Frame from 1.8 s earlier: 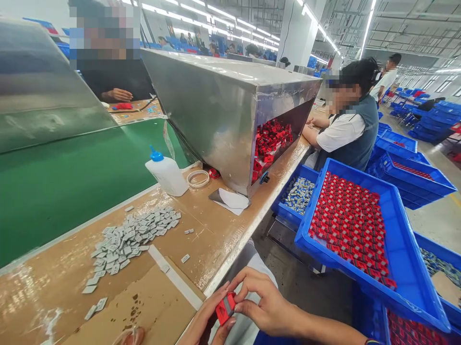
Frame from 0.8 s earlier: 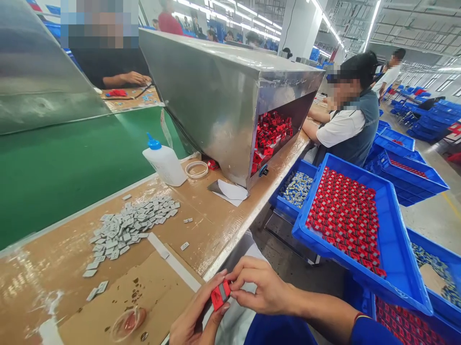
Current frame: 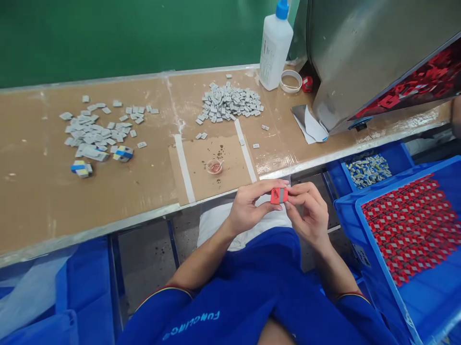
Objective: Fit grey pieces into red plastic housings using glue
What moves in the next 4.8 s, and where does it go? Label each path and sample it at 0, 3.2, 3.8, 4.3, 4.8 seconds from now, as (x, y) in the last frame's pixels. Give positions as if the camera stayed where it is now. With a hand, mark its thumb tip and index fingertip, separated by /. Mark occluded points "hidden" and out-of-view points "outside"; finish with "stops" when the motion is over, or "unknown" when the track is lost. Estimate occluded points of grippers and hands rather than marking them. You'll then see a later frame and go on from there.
right hand: (285, 203)/(283, 204) (391, 248)/(392, 249) (374, 242)/(382, 244) (385, 206)/(390, 203) (410, 190)/(418, 188)

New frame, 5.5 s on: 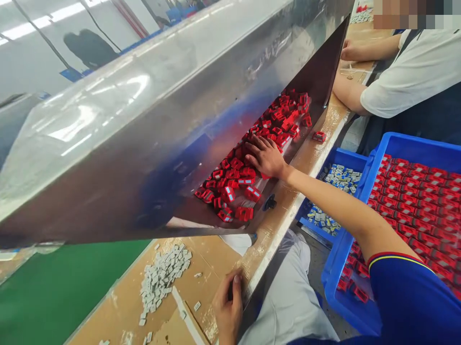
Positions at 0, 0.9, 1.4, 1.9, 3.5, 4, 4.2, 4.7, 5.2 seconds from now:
right hand: (244, 157)/(245, 145) (271, 174)/(266, 167) unknown

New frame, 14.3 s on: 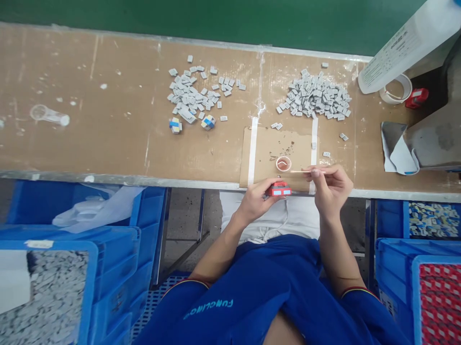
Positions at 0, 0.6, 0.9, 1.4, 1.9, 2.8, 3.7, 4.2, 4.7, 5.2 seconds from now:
red plastic housing: (280, 189) (281, 189) (281, 189) (279, 188) (276, 197) (289, 203) (286, 207) (295, 216) (314, 217) (311, 221)
thin glue applicator stick: (297, 172) (289, 185) (295, 180) (291, 166) stops
small grey plastic piece: (314, 146) (314, 146) (314, 146) (314, 146) (310, 162) (298, 204) (295, 207) (303, 214) (322, 217) (317, 220)
left hand: (284, 196)/(283, 182) (286, 195)/(285, 182) (286, 195)/(284, 181) (283, 195)/(283, 180) (281, 206)/(283, 182) (295, 217)/(294, 189) (294, 216)/(294, 191) (301, 223)/(310, 207) (313, 232)/(324, 202) (312, 232)/(329, 215)
right hand: (311, 169)/(314, 175) (294, 187)/(295, 191) (304, 181)/(305, 182) (306, 161)/(300, 153) (318, 147)/(316, 150) (299, 204)/(299, 208) (303, 215)/(292, 208) (308, 222)/(298, 224) (325, 226)/(320, 222) (321, 229)/(314, 229)

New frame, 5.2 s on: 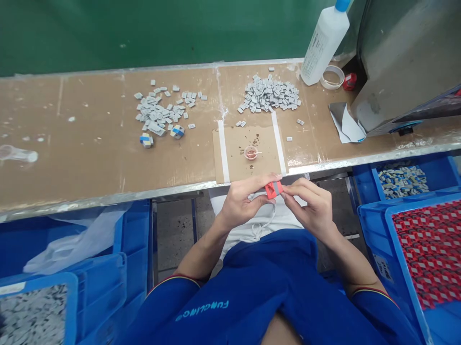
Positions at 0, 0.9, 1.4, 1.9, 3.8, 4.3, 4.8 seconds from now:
red plastic housing: (274, 189) (301, 198) (300, 194) (324, 183) (322, 180) (318, 178) (320, 178)
left hand: (278, 199)/(284, 178) (287, 202)/(287, 197) unknown
right hand: (284, 194)/(276, 194) (295, 211)/(299, 183) (296, 202)/(292, 185) (323, 193)/(316, 180) (323, 187)/(315, 176) (318, 183)/(308, 178) (322, 180)/(317, 172)

